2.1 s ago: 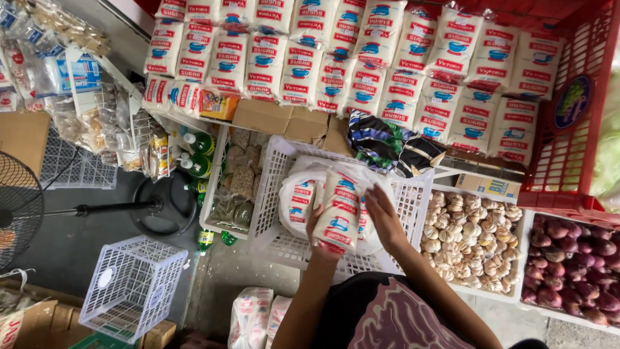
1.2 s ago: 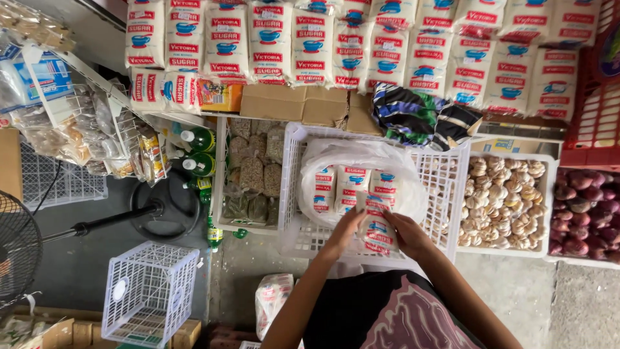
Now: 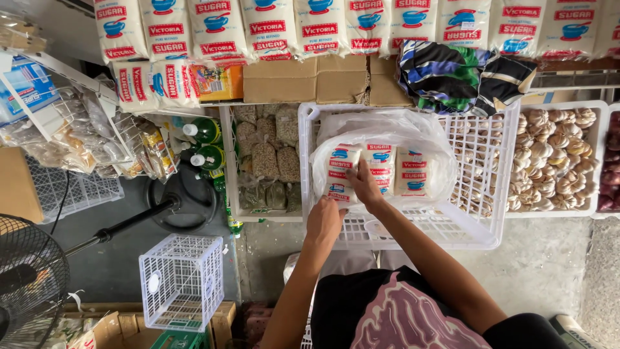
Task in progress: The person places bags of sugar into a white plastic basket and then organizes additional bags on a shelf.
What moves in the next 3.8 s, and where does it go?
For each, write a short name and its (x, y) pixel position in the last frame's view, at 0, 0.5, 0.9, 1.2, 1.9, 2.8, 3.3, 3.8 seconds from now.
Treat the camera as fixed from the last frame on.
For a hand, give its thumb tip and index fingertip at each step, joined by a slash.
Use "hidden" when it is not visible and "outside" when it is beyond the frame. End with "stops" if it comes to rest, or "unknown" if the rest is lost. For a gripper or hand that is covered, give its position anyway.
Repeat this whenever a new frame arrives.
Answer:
Victoria sugar bag: (341, 173) (342, 171) (347, 176) (348, 171) (337, 177) (331, 208) stops
blue, green and black patterned cloth: (463, 80) (463, 80) (463, 80) (463, 80) (463, 80) (467, 106) (452, 127) (494, 170)
white plastic bag: (384, 165) (384, 164) (389, 163) (394, 163) (380, 197) stops
left hand: (344, 210)/(335, 209) (338, 168)/(337, 151) (335, 139)/(335, 122) (333, 136)/(336, 114) (338, 180)/(348, 155) (398, 190)/(397, 166) (413, 181)/(406, 159) (459, 168)/(445, 173)
right hand: (346, 171)/(348, 160) (348, 177)/(355, 151) (340, 196)/(339, 164) (339, 196)/(339, 160) (391, 209)/(400, 157) (418, 143)/(419, 117) (432, 143)/(422, 110) (488, 158)/(485, 143)

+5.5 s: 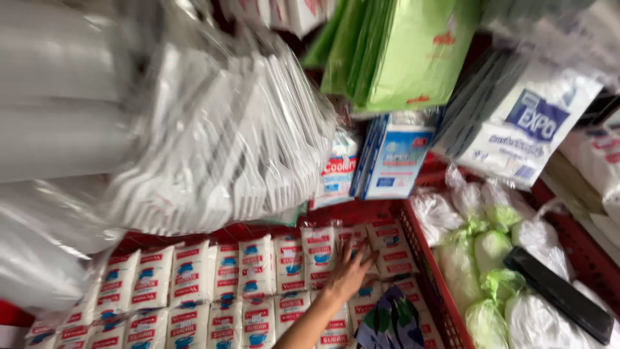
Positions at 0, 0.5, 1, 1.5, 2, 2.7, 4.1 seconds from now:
Victoria sugar bag: (355, 249) (339, 283) outside outside outside outside outside
left hand: (378, 276)/(378, 253) (343, 269)/(348, 252) outside/(358, 339) outside outside outside outside

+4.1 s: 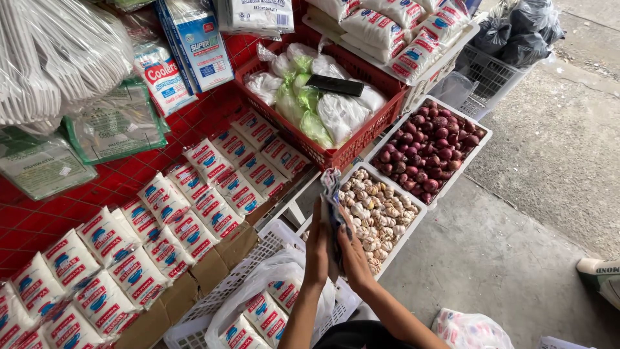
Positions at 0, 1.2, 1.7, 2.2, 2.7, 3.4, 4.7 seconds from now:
Victoria sugar bag: (329, 238) (314, 226) (319, 231) (320, 266) (275, 270) (240, 291) (303, 296)
blue, green and black patterned cloth: (334, 208) (316, 267) (329, 263) (321, 232) (258, 227) (238, 219) (242, 213)
left hand: (322, 223)/(317, 201) (290, 216)/(312, 205) (291, 224)/(309, 208) (299, 240)/(313, 225) (248, 264)/(262, 249) (223, 303)/(221, 288) (286, 292)/(290, 295)
right hand: (347, 228)/(337, 219) (325, 300)/(316, 288) (346, 282)/(336, 277) (337, 247)/(326, 244) (274, 231)/(264, 226) (243, 241)/(227, 238) (305, 290)/(308, 296)

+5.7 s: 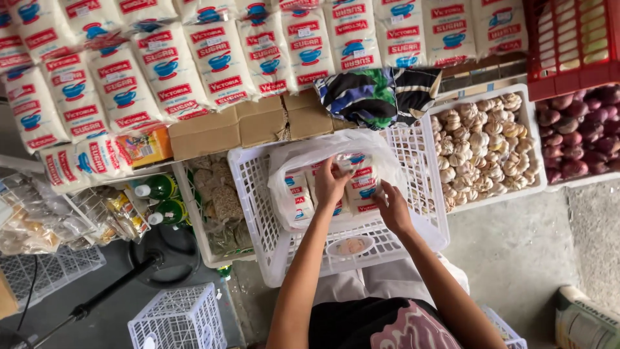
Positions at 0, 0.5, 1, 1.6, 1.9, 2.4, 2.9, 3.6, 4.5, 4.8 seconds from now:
Victoria sugar bag: (361, 182) (362, 180) (360, 174) (364, 181) (359, 173) (355, 177) (355, 192) (342, 195) (334, 193) (337, 200)
left hand: (352, 173)/(338, 156) (355, 166)/(352, 147) (362, 169)/(361, 141) (370, 200)/(357, 164) (363, 202)/(347, 167) (359, 206)/(344, 168) (344, 197)/(330, 172) (337, 186)/(333, 180) (327, 190)/(314, 181) (318, 186)/(305, 178)
right hand: (375, 195)/(378, 179) (370, 194)/(379, 166) (356, 192)/(374, 171) (358, 212)/(387, 177) (357, 183)/(368, 161) (355, 185)/(367, 163) (346, 200)/(358, 174) (351, 190)/(354, 179) (335, 191)/(349, 163) (331, 190)/(337, 166)

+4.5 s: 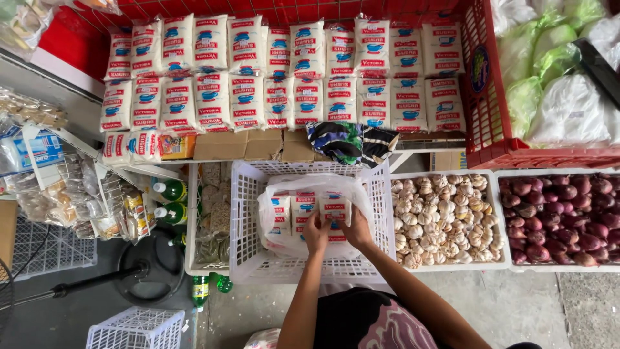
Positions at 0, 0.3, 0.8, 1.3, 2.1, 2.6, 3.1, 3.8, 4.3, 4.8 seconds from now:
Victoria sugar bag: (334, 216) (333, 216) (321, 224) stops
Victoria sugar bag: (372, 47) (372, 47) (372, 47) (372, 47) (372, 47) (382, 42) (384, 42) (384, 73) (417, 154) (404, 240)
blue, green and black patterned cloth: (352, 143) (352, 143) (346, 140) (347, 143) (411, 115) (391, 139) (391, 142) (422, 123) (411, 173) (418, 219)
left hand: (330, 218)/(320, 210) (321, 206)/(312, 198) (313, 163)/(310, 154) (326, 138)/(308, 131) (369, 93)/(372, 79) (397, 53)/(386, 15) (394, 59)/(376, 29) (347, 65)/(367, 52) (371, 137)/(397, 125) (393, 209)/(423, 203)
right hand: (336, 219)/(351, 197) (332, 214)/(341, 197) (340, 156)/(338, 135) (343, 170)/(331, 132) (434, 114)/(426, 107) (414, 130)/(420, 144) (413, 146)/(414, 146) (454, 124)/(433, 116) (418, 215)/(428, 175) (382, 238)/(391, 207)

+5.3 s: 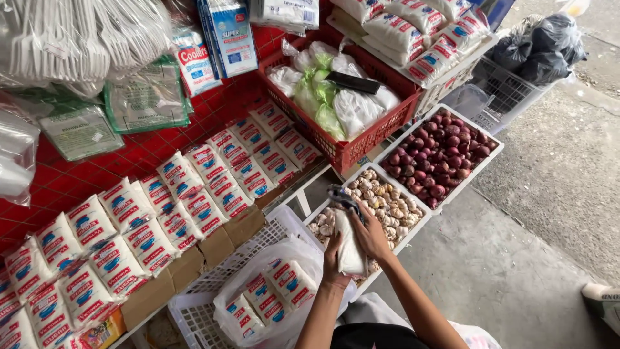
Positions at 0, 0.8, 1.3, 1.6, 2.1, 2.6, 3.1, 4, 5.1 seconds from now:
Victoria sugar bag: (349, 244) (328, 226) (316, 228) (337, 229) (358, 234) (345, 238) (349, 230) (319, 222) (328, 214)
blue, green and black patterned cloth: (347, 204) (333, 239) (348, 255) (361, 237) (323, 233) (334, 209) (347, 205) (317, 250) (320, 231)
left hand: (337, 233)/(346, 217) (308, 224)/(325, 213) (293, 222)/(311, 203) (315, 220)/(333, 204) (366, 231)/(352, 204) (353, 241)/(317, 203) (358, 223)/(334, 201) (296, 216)/(319, 213) (310, 236)/(323, 220)
right hand: (350, 215)/(347, 203) (339, 268)/(329, 246) (355, 264)/(348, 247) (370, 230)/(346, 230) (369, 227)/(350, 223) (365, 224)/(345, 224) (363, 227)/(346, 228) (327, 276)/(316, 266) (317, 262)/(301, 242)

